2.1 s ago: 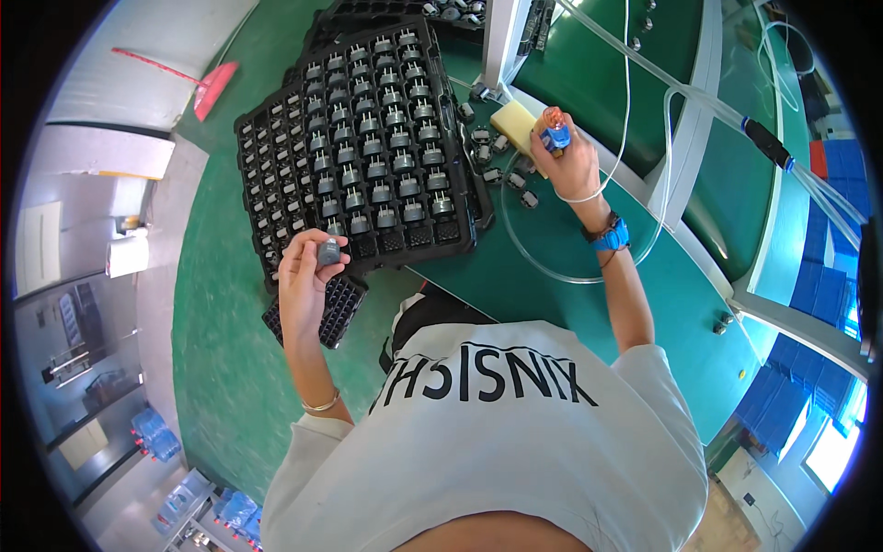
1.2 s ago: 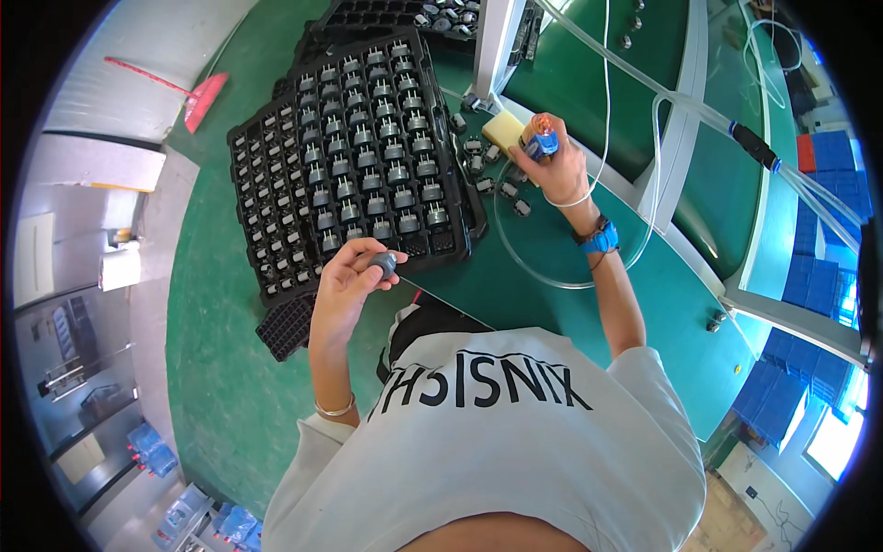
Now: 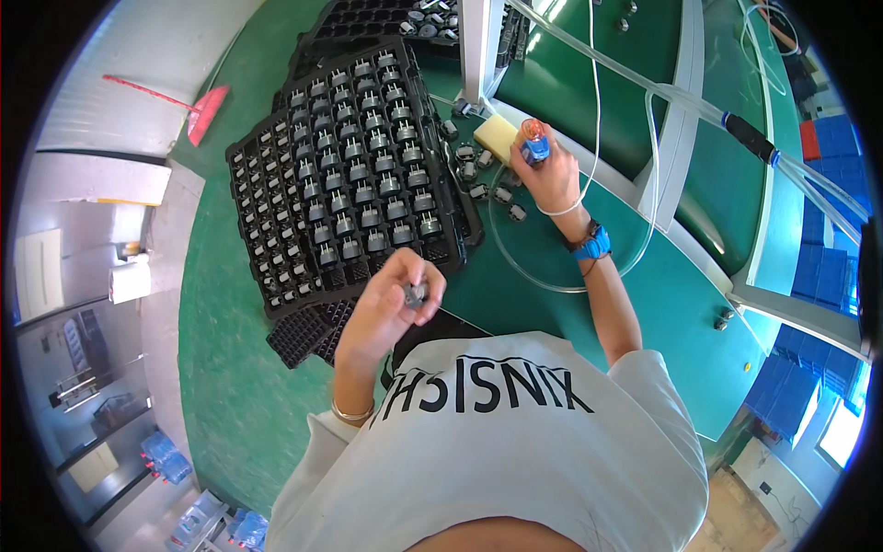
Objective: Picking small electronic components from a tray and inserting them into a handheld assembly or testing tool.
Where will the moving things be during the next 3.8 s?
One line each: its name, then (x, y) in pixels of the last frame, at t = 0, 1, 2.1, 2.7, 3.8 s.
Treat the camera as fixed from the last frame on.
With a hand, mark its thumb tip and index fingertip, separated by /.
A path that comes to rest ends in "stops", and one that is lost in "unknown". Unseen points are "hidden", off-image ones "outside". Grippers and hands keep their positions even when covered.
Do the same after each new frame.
blue and clear handheld testing tool: (535, 144) (530, 146) (537, 153) (524, 145) (614, 76)
small gray pronged component: (414, 294) hidden (623, 245) (653, 350) (476, 297)
left hand: (409, 283)/(424, 279) (656, 373)/(635, 370) (634, 284)/(671, 252) (621, 360)/(676, 349) (473, 309)/(470, 277)
right hand: (515, 148)/(533, 126) (515, 152)/(529, 135) (517, 156)/(532, 140) (510, 151)/(526, 133) (595, 72)/(599, 68)

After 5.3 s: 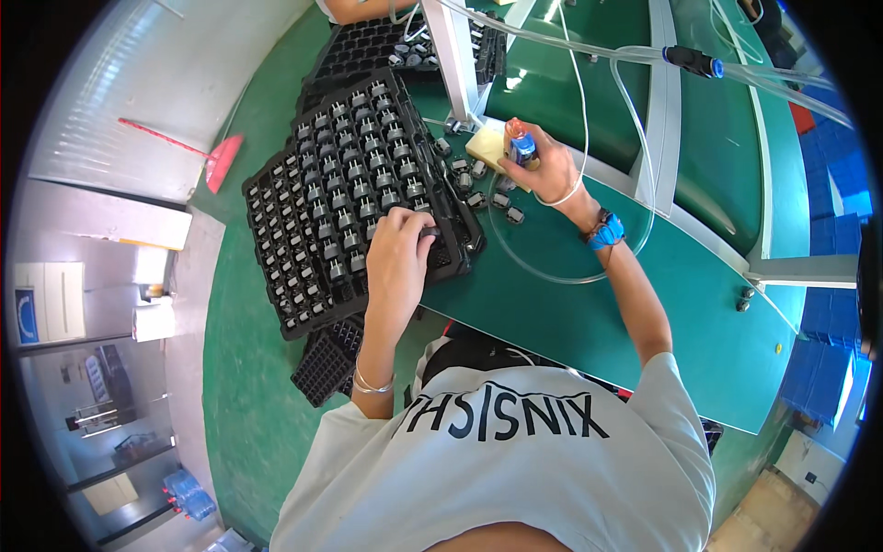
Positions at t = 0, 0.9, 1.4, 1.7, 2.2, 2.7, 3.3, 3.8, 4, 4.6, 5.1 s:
blue and clear handheld testing tool: (521, 144) (519, 146) (519, 148) (519, 148) (519, 148) (519, 146) (520, 146) (520, 145) (569, 99) (579, 90) (513, 240)
small gray pronged component: (428, 232) (448, 271) (453, 276) (456, 277) (461, 280) (468, 284) (471, 286) (467, 285) (467, 294) (455, 270) (480, 269)
left hand: (428, 240)/(427, 225) (439, 273)/(440, 261) (443, 278)/(447, 265) (444, 280)/(449, 265) (449, 282)/(455, 268) (457, 288)/(462, 272) (460, 288)/(465, 276) (458, 290)/(463, 274) (458, 300)/(466, 280) (460, 282)/(450, 257) (487, 287)/(475, 256)
right hand: (510, 159)/(519, 128) (505, 161)/(519, 131) (503, 163)/(518, 132) (503, 163)/(518, 136) (503, 163)/(517, 135) (505, 159)/(518, 134) (507, 157)/(518, 135) (507, 151)/(519, 132) (553, 100)/(561, 98) (561, 89)/(565, 85) (509, 225)/(483, 228)

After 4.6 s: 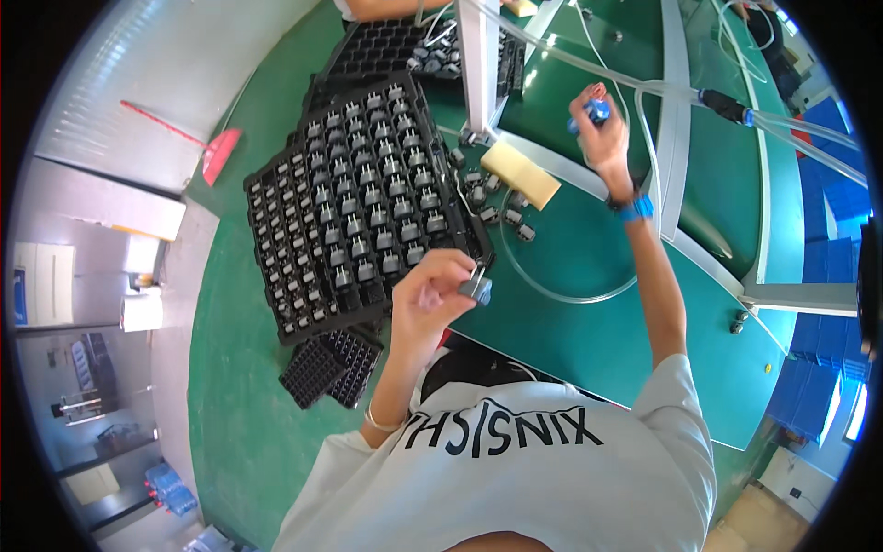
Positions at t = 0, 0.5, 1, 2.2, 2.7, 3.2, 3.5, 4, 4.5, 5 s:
blue and clear handheld testing tool: (595, 112) (528, 260) (556, 164) (608, 100) (552, 167) (523, 255) (522, 268) (541, 163) (538, 160) (532, 163)
small gray pronged component: (476, 288) (500, 289) hidden hidden (607, 108) stops
small gray pronged component: (415, 254) (415, 254) (416, 257) (434, 269) (473, 272) (497, 289) (496, 300) hidden hidden hidden
small gray pronged component: (390, 262) (390, 262) (390, 262) (390, 262) (390, 262) (390, 262) (390, 262) (391, 263) (394, 263) (436, 279)
left hand: (475, 299)/(465, 273) (499, 304)/(490, 274) (418, 267)/(415, 248) (427, 279)/(421, 257) (471, 290)/(461, 260) (495, 304)/(492, 281) (496, 308)/(487, 281) (392, 271)/(390, 257) (388, 273)/(386, 260) (422, 285)/(429, 267)
right hand: (578, 109)/(582, 105) (527, 245)/(497, 245) (541, 173)/(544, 159) (590, 99)/(607, 92) (554, 149)/(536, 144) (522, 235)/(493, 243) (522, 250)/(495, 247) (527, 176)/(537, 147) (519, 174)/(538, 141) (521, 174)/(534, 149)

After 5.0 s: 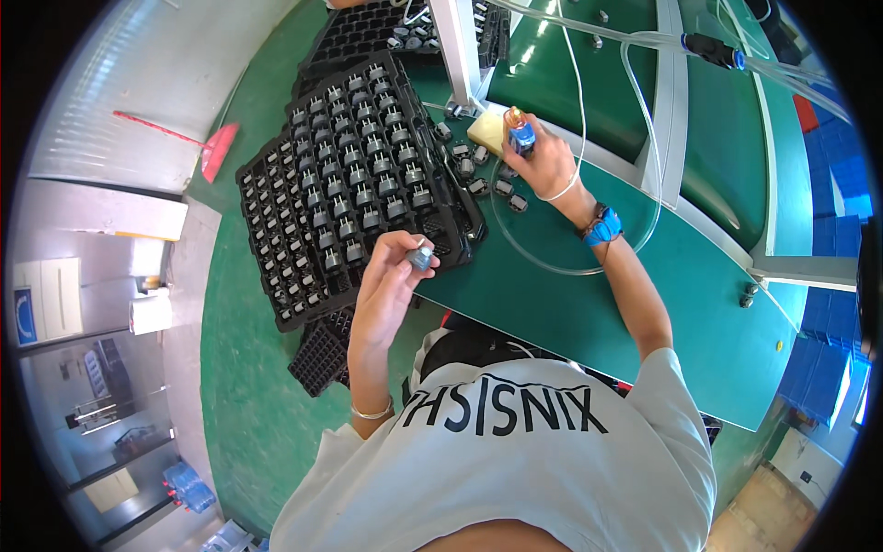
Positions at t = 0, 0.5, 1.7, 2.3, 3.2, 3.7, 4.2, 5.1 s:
blue and clear handheld testing tool: (520, 132) (562, 171) (584, 240) (532, 233) (539, 235) (533, 243) (532, 242) (524, 128)
small gray pronged component: hidden (536, 203) (559, 296) (518, 289) (527, 292) (522, 295) (527, 292) hidden
small gray pronged component: (421, 255) (435, 256) (481, 289) (465, 249) (481, 254) (467, 246) (464, 252) (415, 249)
left hand: (407, 263)/(414, 244) (488, 256)/(464, 220) (549, 311)/(510, 255) (534, 322)/(479, 169) (551, 313)/(505, 165) (530, 320)/(508, 181) (529, 297)/(500, 179) (403, 256)/(412, 214)
right hand: (509, 144)/(522, 119) (576, 152)/(522, 152) (588, 246)/(518, 218) (549, 198)/(488, 218) (561, 197)/(493, 213) (548, 197)/(486, 228) (543, 193)/(492, 217) (510, 143)/(522, 111)

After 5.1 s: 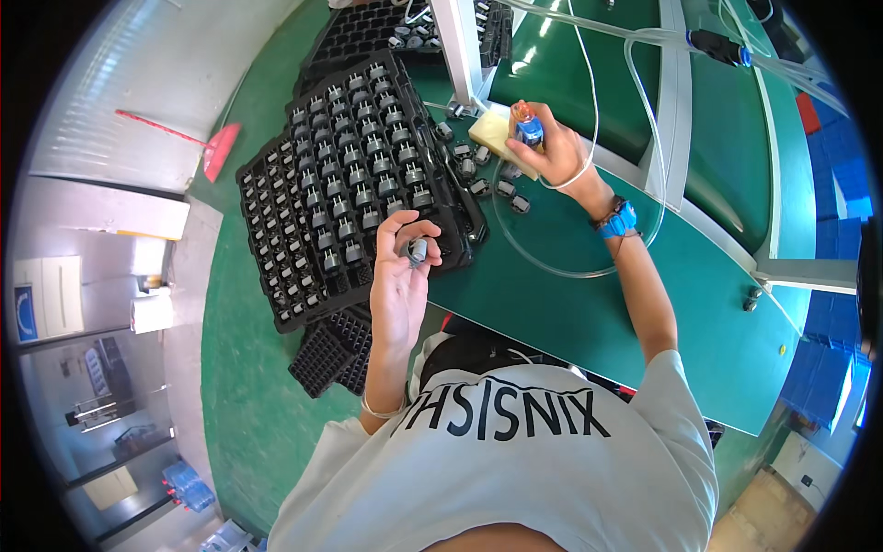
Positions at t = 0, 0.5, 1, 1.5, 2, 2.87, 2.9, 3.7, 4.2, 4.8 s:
blue and clear handheld testing tool: (528, 127) (528, 127) (593, 65) (529, 152) (517, 229) (531, 126) (531, 127) (523, 128) (562, 91) (549, 110)
small gray pronged component: (415, 250) (445, 261) (446, 265) (476, 248) (494, 263) hidden hidden hidden hidden hidden
small gray pronged component: (353, 253) (353, 253) (353, 253) (353, 253) (353, 253) (352, 254) (352, 253) (357, 258) (400, 271) (450, 257)
left hand: (404, 257)/(413, 214) (445, 265)/(456, 235) (449, 274)/(441, 249) (468, 264)/(451, 236) (494, 277)/(472, 242) (354, 264)/(351, 241) (353, 264)/(348, 242) (354, 262)/(344, 238) (383, 275)/(394, 253) (453, 269)/(442, 244)
right hand: (514, 142)/(526, 110) (507, 152)/(525, 107) (576, 66)/(590, 59) (527, 121)/(504, 127) (517, 207)/(483, 212) (515, 146)/(525, 108) (514, 148)/(525, 107) (508, 145)/(521, 114) (544, 87)/(553, 81) (551, 98)/(543, 95)

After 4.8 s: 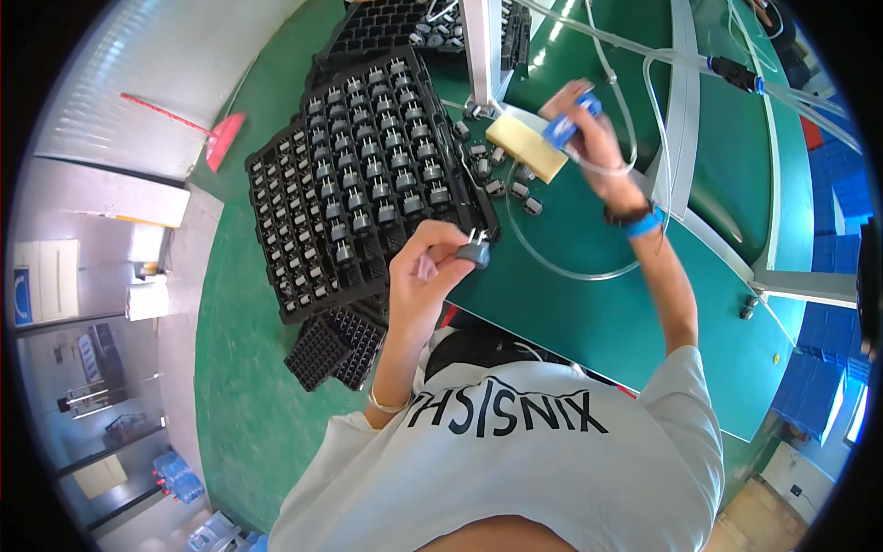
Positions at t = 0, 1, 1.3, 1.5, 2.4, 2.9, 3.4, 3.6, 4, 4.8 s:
blue and clear handheld testing tool: (570, 117) (574, 132) (548, 131) stops
small gray pronged component: hidden hidden (345, 251) (342, 252) (355, 250) (640, 344) hidden hidden hidden hidden
left hand: (474, 265)/(465, 240) (389, 238)/(378, 220) (347, 259)/(346, 243) (345, 260)/(342, 245) (346, 258)/(345, 241) (660, 395)/(654, 398) (751, 470)/(748, 489) (749, 454)/(740, 481) (729, 466)/(728, 465) (665, 476)/(675, 463)
right hand: (573, 106)/(565, 102) (560, 136)/(560, 118) (536, 139)/(544, 112) (535, 137)/(544, 111) (529, 146)/(542, 120) (525, 147)/(543, 113) (522, 153)/(546, 112) (522, 151)/(543, 112) (520, 150)/(543, 114) (529, 148)/(541, 118)

